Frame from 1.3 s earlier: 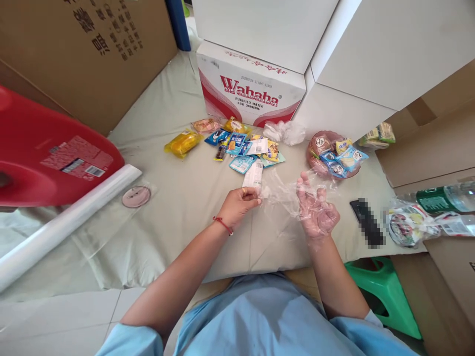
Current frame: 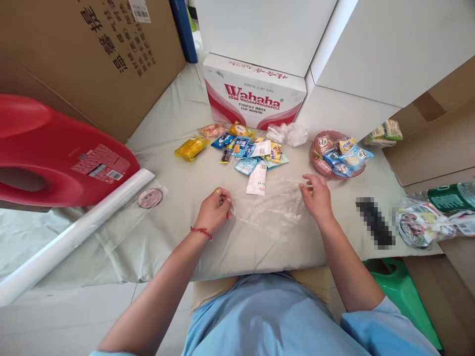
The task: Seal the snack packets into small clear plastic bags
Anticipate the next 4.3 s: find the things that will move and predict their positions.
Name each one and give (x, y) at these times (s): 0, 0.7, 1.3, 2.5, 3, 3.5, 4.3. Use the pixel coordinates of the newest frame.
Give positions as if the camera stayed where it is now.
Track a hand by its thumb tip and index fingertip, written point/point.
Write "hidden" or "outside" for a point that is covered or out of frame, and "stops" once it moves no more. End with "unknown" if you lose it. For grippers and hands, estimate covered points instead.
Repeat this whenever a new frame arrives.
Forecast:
clear plastic wrap sheet: (271, 211) (274, 204) (272, 221) (261, 211) (260, 221) (253, 221) (255, 233)
yellow snack packet: (191, 148) (191, 148) (191, 148) (191, 148) (191, 148) (191, 148) (253, 192)
left hand: (234, 201)/(230, 198) (239, 194)/(233, 192) (242, 196)/(238, 189) (220, 228)/(221, 242) (232, 247)/(231, 234) (221, 243)/(234, 226) (218, 249)/(236, 220)
right hand: (301, 183)/(299, 178) (270, 239)/(269, 244) (237, 246)/(234, 244) unknown

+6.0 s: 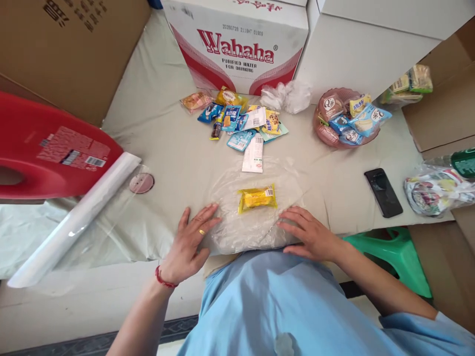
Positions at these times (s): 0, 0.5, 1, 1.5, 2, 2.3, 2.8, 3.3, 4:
clear plastic wrap sheet: (254, 213) (255, 191) (253, 187) (254, 186) (240, 193) (246, 199) (252, 198) (267, 197) (242, 193)
yellow snack packet: (258, 199) (258, 199) (253, 198) (259, 197) (252, 194) (250, 198) (251, 197) (257, 195) (241, 192)
left hand: (206, 242)/(223, 220) (211, 201)/(210, 205) (204, 213)/(205, 205) (252, 204)/(262, 194) (248, 207)/(259, 201) (217, 211)/(227, 213) (227, 194)/(218, 199) (260, 213)/(267, 202) (252, 221)/(262, 210)
right hand: (286, 247)/(277, 227) (288, 185)/(284, 186) (264, 204)/(254, 197) (263, 163)/(268, 150) (261, 203)/(243, 198) (259, 206)/(241, 203) (256, 207)/(241, 204) (281, 207)/(275, 199) (244, 184)/(242, 185)

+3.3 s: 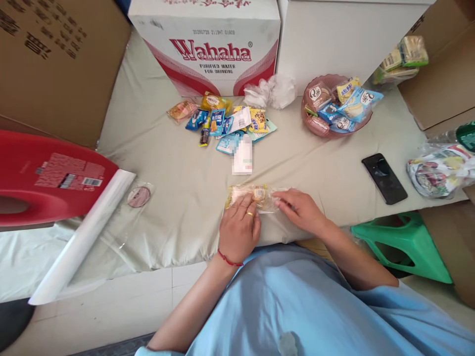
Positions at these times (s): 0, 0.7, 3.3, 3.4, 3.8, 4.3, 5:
clear plastic wrap sheet: (256, 198) (233, 195) hidden hidden (319, 114) stops
yellow snack packet: (247, 197) (232, 195) hidden hidden (319, 114) stops
clear plastic wrap sheet: (270, 92) (270, 92) hidden hidden (269, 132) (250, 165) (250, 157)
left hand: (254, 214)/(260, 203) (247, 223)/(256, 210) (221, 229)/(227, 222) (221, 229)/(227, 223) (218, 200)/(220, 197) (232, 165)/(228, 166) (237, 172)/(232, 174)
right hand: (274, 206)/(268, 199) (235, 187)/(234, 188) (256, 80)/(258, 82) unknown

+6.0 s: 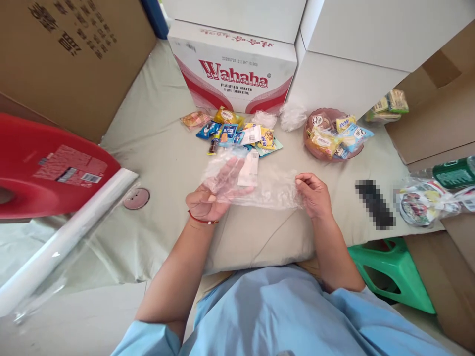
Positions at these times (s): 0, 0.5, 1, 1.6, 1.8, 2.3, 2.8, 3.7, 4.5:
clear plastic wrap sheet: (256, 183) (252, 180) (258, 178) (258, 176) (254, 182) (259, 192) (264, 193) (264, 203) (266, 216)
left hand: (218, 199)/(217, 194) (220, 186)/(217, 185) (223, 186)/(216, 186) (238, 175)/(230, 180) (256, 187)/(254, 193) (253, 186)/(250, 189) (219, 210)/(213, 213) (222, 207)/(217, 222) (234, 220)/(232, 213)
right hand: (295, 181)/(296, 180) (313, 182)/(314, 181) (287, 172)/(286, 172) (285, 204)/(282, 207) (266, 211)/(259, 213) (266, 197)/(269, 191) (304, 199)/(304, 202) (257, 243)/(258, 247) (263, 292)/(255, 289)

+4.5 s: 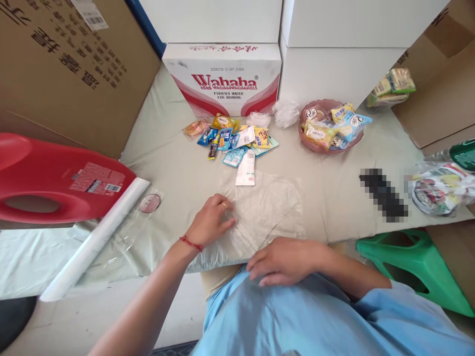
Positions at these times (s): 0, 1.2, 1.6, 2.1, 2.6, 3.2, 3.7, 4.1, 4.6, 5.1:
clear plastic wrap sheet: (263, 213) (261, 212) (266, 213) (255, 222) (250, 224) (251, 222) (252, 224) (248, 211) (249, 215) (248, 202)
yellow snack packet: (225, 123) (225, 123) (225, 123) (225, 123) (224, 102) (250, 214) (247, 211) (252, 209) stops
left hand: (234, 218)/(233, 211) (204, 230)/(219, 218) (240, 205)/(243, 192) (238, 208)/(238, 191) (237, 208)/(237, 191) (234, 206)/(237, 190) (232, 205)/(234, 190) (213, 220)/(224, 204) (223, 232)/(226, 226) (211, 208)/(205, 204)
right hand: (259, 284)/(252, 281) (222, 269)/(211, 252) (228, 277)/(219, 267) (226, 120)/(226, 121) (224, 117)/(229, 105) (256, 226)/(248, 213) (251, 214)/(246, 207) (262, 236)/(255, 215) (281, 225)/(279, 224) (272, 187)/(269, 186)

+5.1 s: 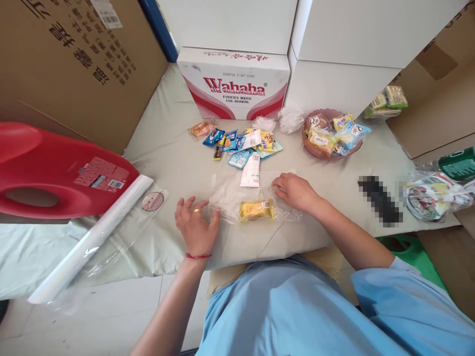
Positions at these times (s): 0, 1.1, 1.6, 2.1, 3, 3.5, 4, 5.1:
clear plastic wrap sheet: (252, 203) (242, 209) (250, 209) (260, 204) (242, 207) (302, 126) (322, 116) (330, 116)
yellow snack packet: (257, 210) (252, 210) (251, 208) (251, 203) (240, 207) (310, 128) (324, 116) (330, 116)
left hand: (215, 208)/(209, 204) (209, 213)/(217, 207) (237, 210)/(234, 212) (259, 224)/(264, 207) (220, 241)/(229, 239) (224, 238)/(231, 235) (225, 238)/(233, 234) unknown
right hand: (276, 189)/(273, 188) (261, 220)/(243, 215) (262, 220)/(243, 215) (282, 208)/(278, 200) (230, 221)/(234, 205) (325, 130)/(320, 123) (338, 104)/(342, 107) (330, 163)/(330, 156)

